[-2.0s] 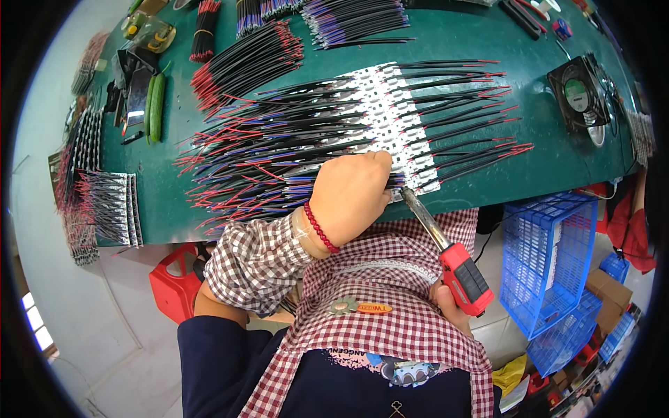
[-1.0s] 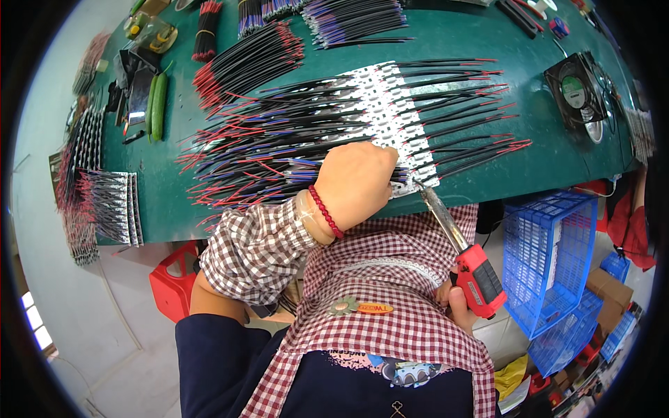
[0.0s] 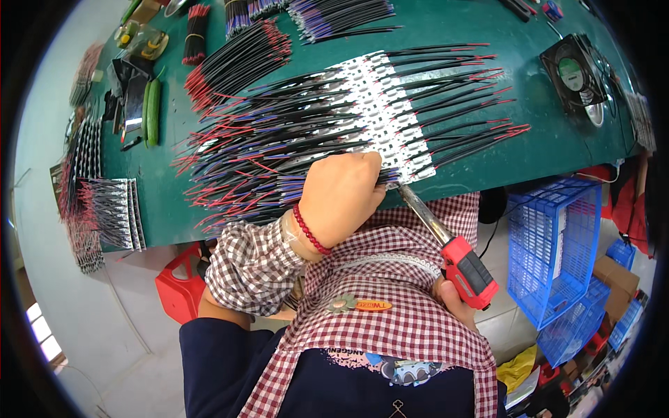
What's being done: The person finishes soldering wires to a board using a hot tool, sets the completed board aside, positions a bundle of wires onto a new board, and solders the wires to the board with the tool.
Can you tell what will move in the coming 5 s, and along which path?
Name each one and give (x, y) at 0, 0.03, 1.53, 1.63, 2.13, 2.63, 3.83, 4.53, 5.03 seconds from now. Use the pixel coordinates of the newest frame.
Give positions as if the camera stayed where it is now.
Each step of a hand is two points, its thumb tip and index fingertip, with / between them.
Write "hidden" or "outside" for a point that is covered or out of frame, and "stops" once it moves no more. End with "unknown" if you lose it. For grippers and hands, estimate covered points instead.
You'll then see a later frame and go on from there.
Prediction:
red soldering gun: (461, 261) (460, 261) (460, 265) (460, 264) (483, 270) (547, 254) (581, 266) (585, 268) (586, 268)
handful of purple-tipped black wires: (337, 182) (336, 182) (341, 185) (341, 186) (340, 188) (379, 160) (388, 148) (393, 151) (391, 144)
left hand: (381, 184)/(367, 177) (381, 183)/(366, 176) (380, 188)/(370, 181) (381, 189)/(371, 181) (381, 190)/(371, 181) (427, 159)/(417, 119) (425, 154)/(414, 126) (431, 163)/(422, 130) (426, 151)/(420, 130)
right hand: (439, 284)/(441, 283) (439, 284)/(441, 283) (437, 288)/(440, 280) (435, 288)/(439, 280) (458, 287)/(454, 289) (530, 263)/(525, 239) (569, 271)/(568, 244) (575, 272)/(572, 246) (577, 272)/(575, 248)

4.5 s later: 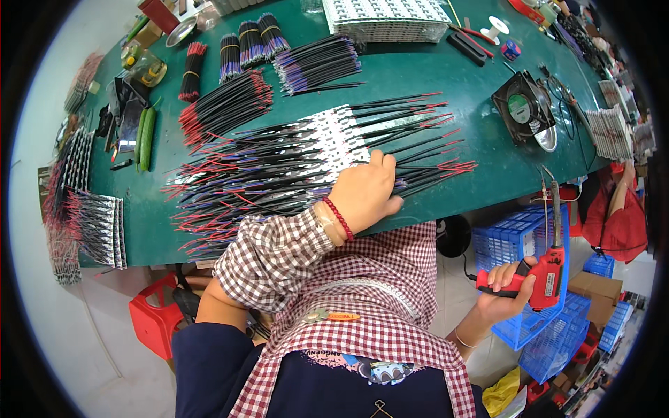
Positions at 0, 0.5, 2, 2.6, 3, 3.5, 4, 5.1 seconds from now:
red soldering gun: (545, 273) (546, 273) (409, 161) (522, 195) (531, 202) (535, 197) (373, 105) (426, 152)
handful of purple-tipped black wires: (358, 191) (355, 185) (257, 198) (327, 139) (334, 140) (332, 140) (208, 141) (294, 133)
left hand: (390, 200)/(382, 172) (386, 190)/(380, 172) (284, 199)/(283, 201) (368, 142)/(353, 107) (362, 141)/(360, 121) (363, 137)/(358, 121) (236, 132)/(234, 136) (328, 118)/(319, 118)
right hand: (535, 278)/(529, 257) (537, 279)/(532, 258) (399, 178)/(377, 159) (514, 198)/(505, 179) (522, 208)/(514, 187) (526, 206)/(519, 184) (357, 121)/(351, 104) (416, 170)/(414, 178)

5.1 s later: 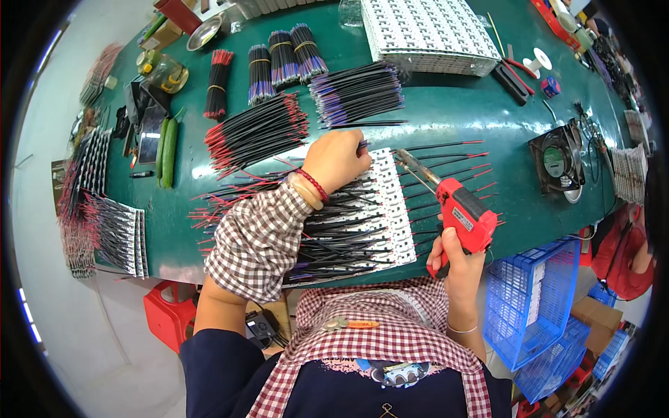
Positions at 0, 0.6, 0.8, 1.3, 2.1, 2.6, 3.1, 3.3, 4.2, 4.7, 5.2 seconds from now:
red soldering gun: (460, 209) (442, 206) (442, 208) (443, 208) (456, 205) (446, 208) (443, 210) (451, 213) (459, 227) (453, 226) (444, 228)
left hand: (365, 152)/(355, 149) (364, 156)/(355, 155) (364, 156)/(355, 155) (365, 157)/(356, 155) (367, 158)/(356, 155) (366, 158)/(357, 156) (367, 159)/(356, 156) (367, 159)/(358, 156) (369, 169)/(359, 159) stops
right hand: (448, 228)/(444, 232) (425, 227)/(429, 233) (428, 230)/(427, 232) (429, 230)/(430, 232) (438, 227)/(439, 222) (434, 231)/(432, 227) (433, 232)/(431, 239) (436, 235)/(434, 231) (444, 248)/(441, 237) (437, 247)/(436, 239) (425, 249)/(429, 257)

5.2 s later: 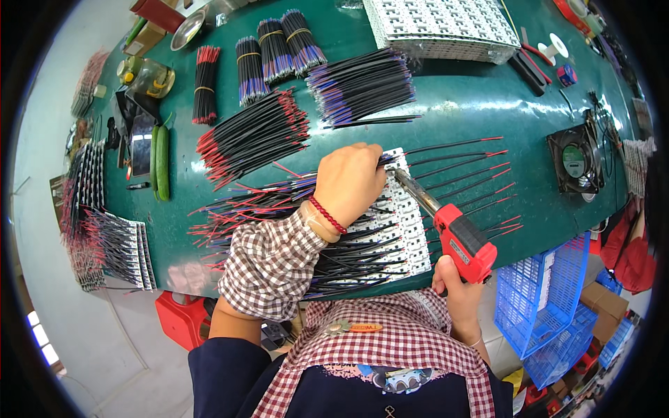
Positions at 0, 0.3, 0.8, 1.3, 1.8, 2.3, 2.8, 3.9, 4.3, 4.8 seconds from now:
red soldering gun: (459, 235) (459, 233) (466, 237) (458, 235) (465, 237) (460, 240) (461, 241) (481, 262) (462, 252) (458, 253)
handful of purple-tipped black wires: (341, 177) (340, 176) (340, 177) (343, 177) (342, 177) (344, 181) (344, 182) (338, 188) (341, 191) (345, 191)
left hand: (379, 168)/(369, 164) (378, 168)/(369, 164) (376, 168)/(367, 165) (379, 168)/(368, 165) (377, 168)/(368, 165) (380, 171)/(373, 166) (378, 173)/(374, 168) (379, 175)/(371, 170) (379, 177)/(370, 173) (380, 182)/(374, 175)
right hand: (438, 258)/(443, 265) (440, 256)/(444, 266) (449, 260)/(448, 247) (437, 259)/(441, 268) (449, 260)/(447, 247) (443, 262)/(440, 256) (443, 263)/(440, 257) (462, 282)/(460, 259) (442, 274)/(440, 281) (445, 272)/(437, 284)

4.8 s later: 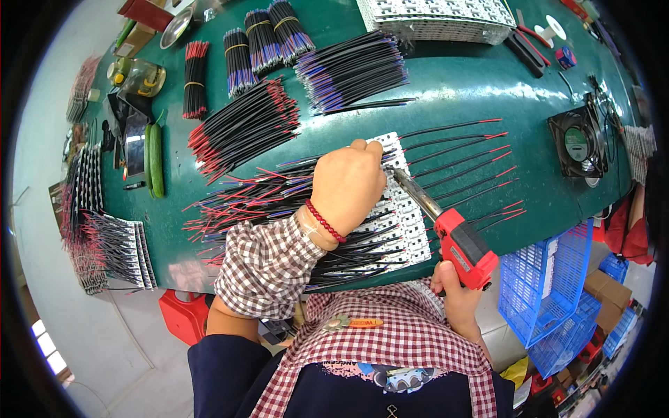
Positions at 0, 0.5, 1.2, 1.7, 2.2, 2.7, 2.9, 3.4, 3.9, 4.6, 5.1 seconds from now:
red soldering gun: (460, 240) (471, 243) (462, 244) (469, 244) (484, 254) (465, 255) (460, 254) (459, 256) (466, 257) (458, 259) (477, 267)
handful of purple-tipped black wires: (340, 179) (341, 180) (343, 183) (344, 184) (340, 176) (340, 192) (340, 191) (343, 194) (344, 194) (344, 197) (336, 197)
left hand: (375, 168)/(369, 161) (374, 169)/(370, 162) (378, 173)/(370, 167) (377, 174)/(370, 168) (384, 164)/(377, 154) (379, 183)/(374, 175) (378, 182)/(374, 177) (379, 185)/(373, 179) (379, 185)/(373, 180) (381, 189)/(374, 181) (381, 190)/(373, 179)
right hand: (447, 260)/(439, 273) (451, 265)/(450, 248) (445, 265)/(441, 269) (451, 265)/(449, 251) (463, 276)/(462, 257) (447, 276)/(444, 263) (441, 276)/(441, 265) (440, 277)/(439, 267) (447, 278)/(445, 263) (441, 279)/(437, 274) (456, 287)/(457, 265)

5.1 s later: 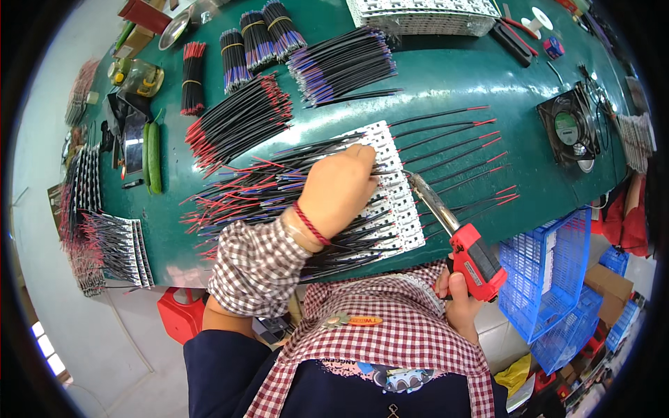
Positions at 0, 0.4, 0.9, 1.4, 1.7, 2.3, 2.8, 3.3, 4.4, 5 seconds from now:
red soldering gun: (474, 253) (481, 256) (470, 258) (454, 255) (456, 256) (454, 254) (451, 254) (459, 259) (458, 261) (481, 275)
handful of purple-tipped black wires: (330, 186) (332, 191) (335, 191) (338, 191) (338, 188) (340, 184) (341, 185) (339, 188) (343, 198) (339, 199)
left hand: (374, 178)/(366, 167) (380, 181)/(375, 171) (376, 182)/(372, 176) (375, 182)/(375, 175) (375, 181)/(375, 174) (376, 181)/(373, 174) (376, 181)/(373, 174) (375, 181)/(369, 176) (378, 187)/(371, 182) (383, 183)/(383, 174)
right hand: (453, 274)/(453, 253) (461, 277)/(456, 258) (450, 280)/(447, 262) (435, 277)/(433, 269) (438, 276)/(435, 275) (430, 278)/(434, 271) (431, 277)/(433, 271) (441, 279)/(442, 262) (438, 281)/(439, 268) (459, 291)/(454, 278)

